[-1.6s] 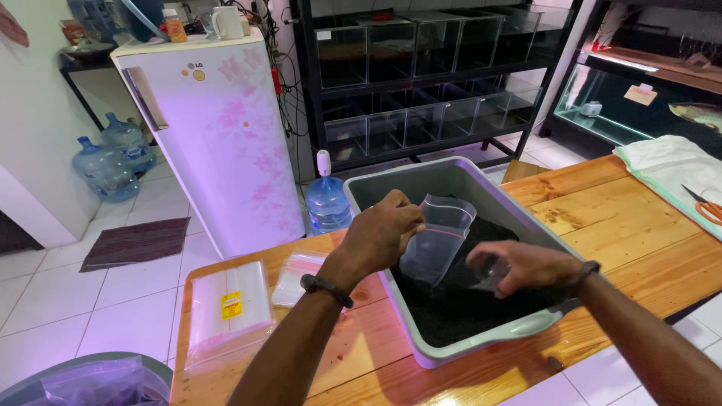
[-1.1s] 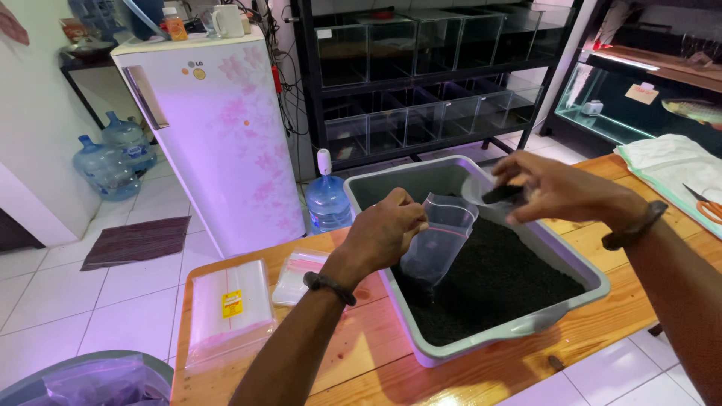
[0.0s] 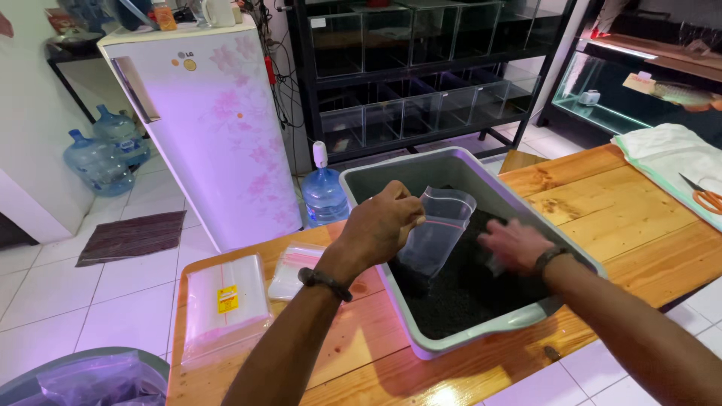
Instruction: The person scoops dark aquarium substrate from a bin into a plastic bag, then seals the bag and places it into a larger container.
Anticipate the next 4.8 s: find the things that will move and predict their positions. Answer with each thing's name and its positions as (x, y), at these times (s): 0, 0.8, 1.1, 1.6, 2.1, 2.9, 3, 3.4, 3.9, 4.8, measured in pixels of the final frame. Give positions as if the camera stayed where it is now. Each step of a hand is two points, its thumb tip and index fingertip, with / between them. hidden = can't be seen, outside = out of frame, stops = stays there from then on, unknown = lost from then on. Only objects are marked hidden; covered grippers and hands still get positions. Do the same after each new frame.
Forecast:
small clear plastic cup: (494, 257) (508, 249) (496, 188) (454, 183) (484, 258) (483, 271) (495, 258) (484, 183) (468, 180) (476, 285)
right hand: (504, 253)/(487, 245) (516, 271)/(483, 234) (514, 218)/(491, 174) (494, 176)/(451, 163) (504, 248)/(483, 239) (489, 299)/(458, 261) (503, 282)/(470, 245) (506, 203)/(483, 162) (504, 168)/(464, 155) (481, 289)/(460, 276)

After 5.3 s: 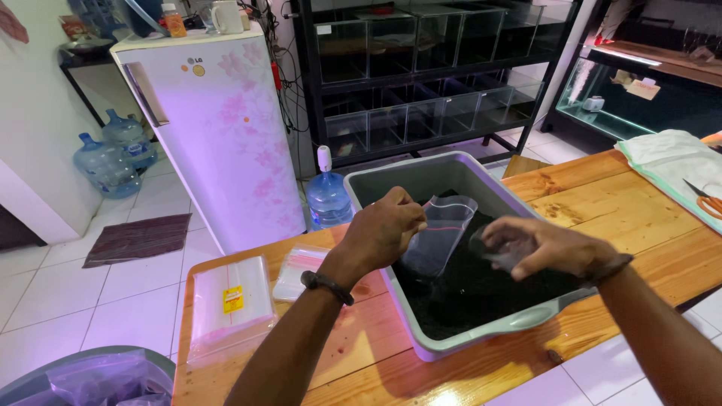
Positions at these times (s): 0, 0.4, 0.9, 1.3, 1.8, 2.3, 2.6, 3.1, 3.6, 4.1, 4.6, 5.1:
small clear plastic cup: (500, 249) (484, 180) (456, 182) (514, 255) (469, 280) stops
clear zip bag with dark substrate: (437, 236) (436, 240) (434, 238) (435, 238) (434, 238) (448, 229) (445, 239) (445, 230) (432, 217) (366, 242) (300, 338) (303, 341)
left hand: (422, 227)/(422, 225) (423, 226)/(421, 224) (421, 229)/(421, 224) (423, 228)/(421, 228) (443, 206)/(424, 189) (416, 188)/(422, 197) (423, 202)/(420, 212) (421, 197)/(425, 190) (403, 169)/(407, 167) (324, 193)/(327, 186) (264, 315)/(263, 305) (285, 328)/(280, 310)
right hand: (513, 275)/(483, 241) (502, 205)/(483, 159) (481, 179)/(447, 166) (533, 293)/(515, 214) (455, 254)/(454, 243) (494, 205)/(494, 212) (487, 219)/(486, 223) (492, 195)/(492, 197) (488, 179)/(492, 182) (427, 192)/(430, 196) (341, 302)/(340, 300) (339, 309)/(333, 304)

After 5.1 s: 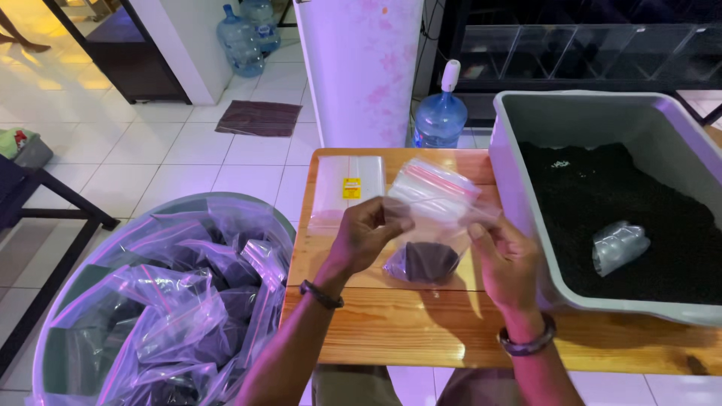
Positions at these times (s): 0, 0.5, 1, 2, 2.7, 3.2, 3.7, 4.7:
clear zip bag with dark substrate: (426, 242) (421, 241) (420, 243) (417, 242) (421, 240) (415, 248) (381, 240) (187, 268)
left hand: (412, 225)/(410, 207) (407, 215)/(406, 213) (422, 214)/(415, 201) (375, 196)/(364, 179) (418, 211)/(409, 195) (395, 240)/(397, 235) (359, 228)/(358, 229) (152, 263)/(149, 264)
right hand: (473, 225)/(467, 218) (460, 222)/(470, 197) (443, 215)/(451, 203) (438, 212)/(434, 210) (482, 217)/(484, 212) (435, 243)/(436, 231) (415, 227)/(410, 219) (206, 238)/(205, 240)

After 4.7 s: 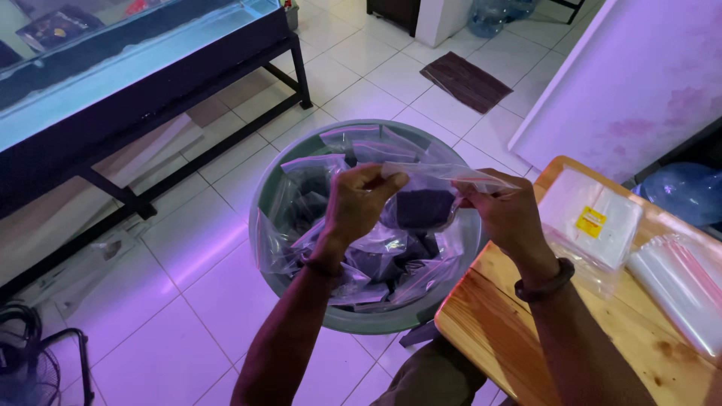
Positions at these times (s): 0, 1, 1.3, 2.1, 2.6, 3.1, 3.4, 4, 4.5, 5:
clear zip bag with dark substrate: (424, 200) (321, 208) (317, 205) (307, 205) (304, 200) (306, 211) (306, 212) (308, 213) (298, 211) (298, 211)
left hand: (406, 178)/(403, 177) (304, 207)/(301, 216) (303, 201)/(297, 215) (289, 206)/(293, 200) (283, 204)/(286, 199) (285, 216)/(292, 207) (289, 216)/(289, 207) (287, 206)/(286, 204) (374, 202)/(377, 202) (569, 243)/(567, 243)
right hand: (454, 184)/(452, 185) (340, 201)/(350, 214) (337, 194)/(335, 196) (329, 191)/(324, 196) (327, 186)/(324, 192) (326, 202)/(322, 205) (325, 202)/(320, 203) (324, 199)/(324, 199) (389, 187)/(386, 188) (560, 222)/(553, 218)

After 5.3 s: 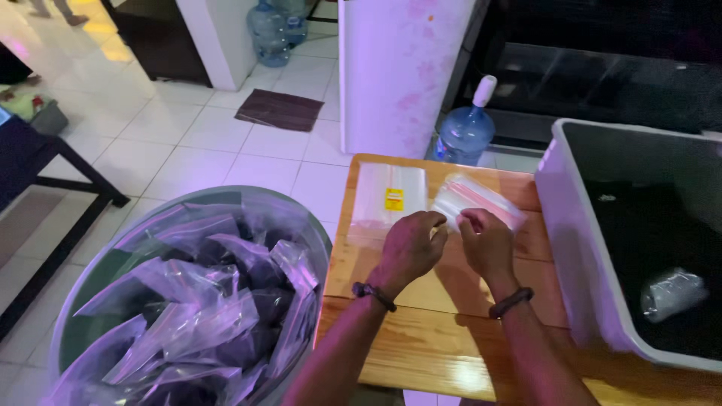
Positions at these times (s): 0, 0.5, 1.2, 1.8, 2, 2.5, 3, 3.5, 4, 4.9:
empty clear zip bag: hidden hidden (457, 228) (464, 246) (464, 252) (480, 240) (468, 235) (462, 233) (471, 237) (478, 227)
loose stack of red-striped zip bags: (478, 205) (478, 205) (476, 209) (458, 201) (455, 205) (469, 228) (477, 264) (480, 270) stops
left hand: (447, 230)/(446, 221) (472, 258)/(470, 238) (470, 215)/(448, 226) (452, 230)/(445, 229) (455, 235)/(455, 232) (458, 212)/(460, 201) (448, 198)/(448, 189) (444, 195)/(452, 191) (463, 206)/(468, 199) (476, 221)/(482, 227)
right hand: (459, 217)/(462, 211) (491, 231)/(495, 226) (472, 245)/(470, 240) (449, 215)/(469, 187) (461, 230)/(449, 193) (495, 215)/(475, 195) (455, 286)/(454, 249) (482, 223)/(478, 222) (472, 231)/(465, 233) (473, 235)/(483, 239)

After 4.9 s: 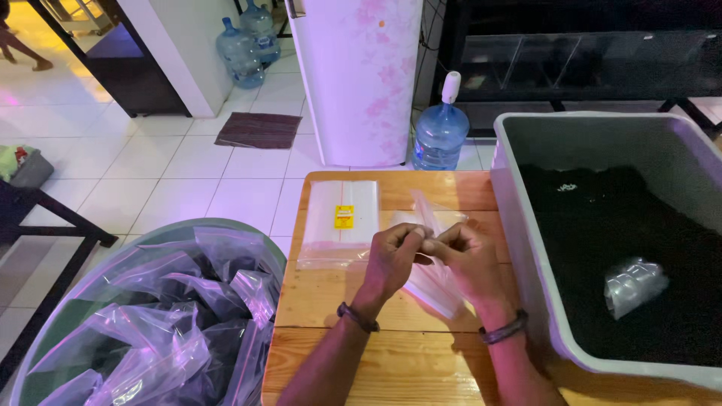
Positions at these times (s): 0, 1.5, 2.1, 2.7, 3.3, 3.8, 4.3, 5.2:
small clear plastic cup: (634, 285) (634, 285) (634, 285) (634, 285) (634, 285) (626, 288) (621, 308) (643, 236)
empty clear zip bag: (426, 235) (419, 227) (423, 219) (503, 232) (578, 262) (617, 261) (642, 248) outside
left hand: (422, 230)/(431, 235) (423, 226)/(426, 237) (435, 223)/(425, 226) (477, 245)/(470, 241) (564, 257)/(565, 244) (597, 238)/(601, 227) (603, 230)/(603, 224) (707, 193)/(702, 182)
right hand: (423, 243)/(434, 247) (429, 234)/(424, 238) (461, 224)/(451, 222) (527, 234)/(525, 214) (623, 257)/(602, 244) (633, 283)/(609, 255) (632, 329)/(613, 294) (656, 239)/(633, 212)

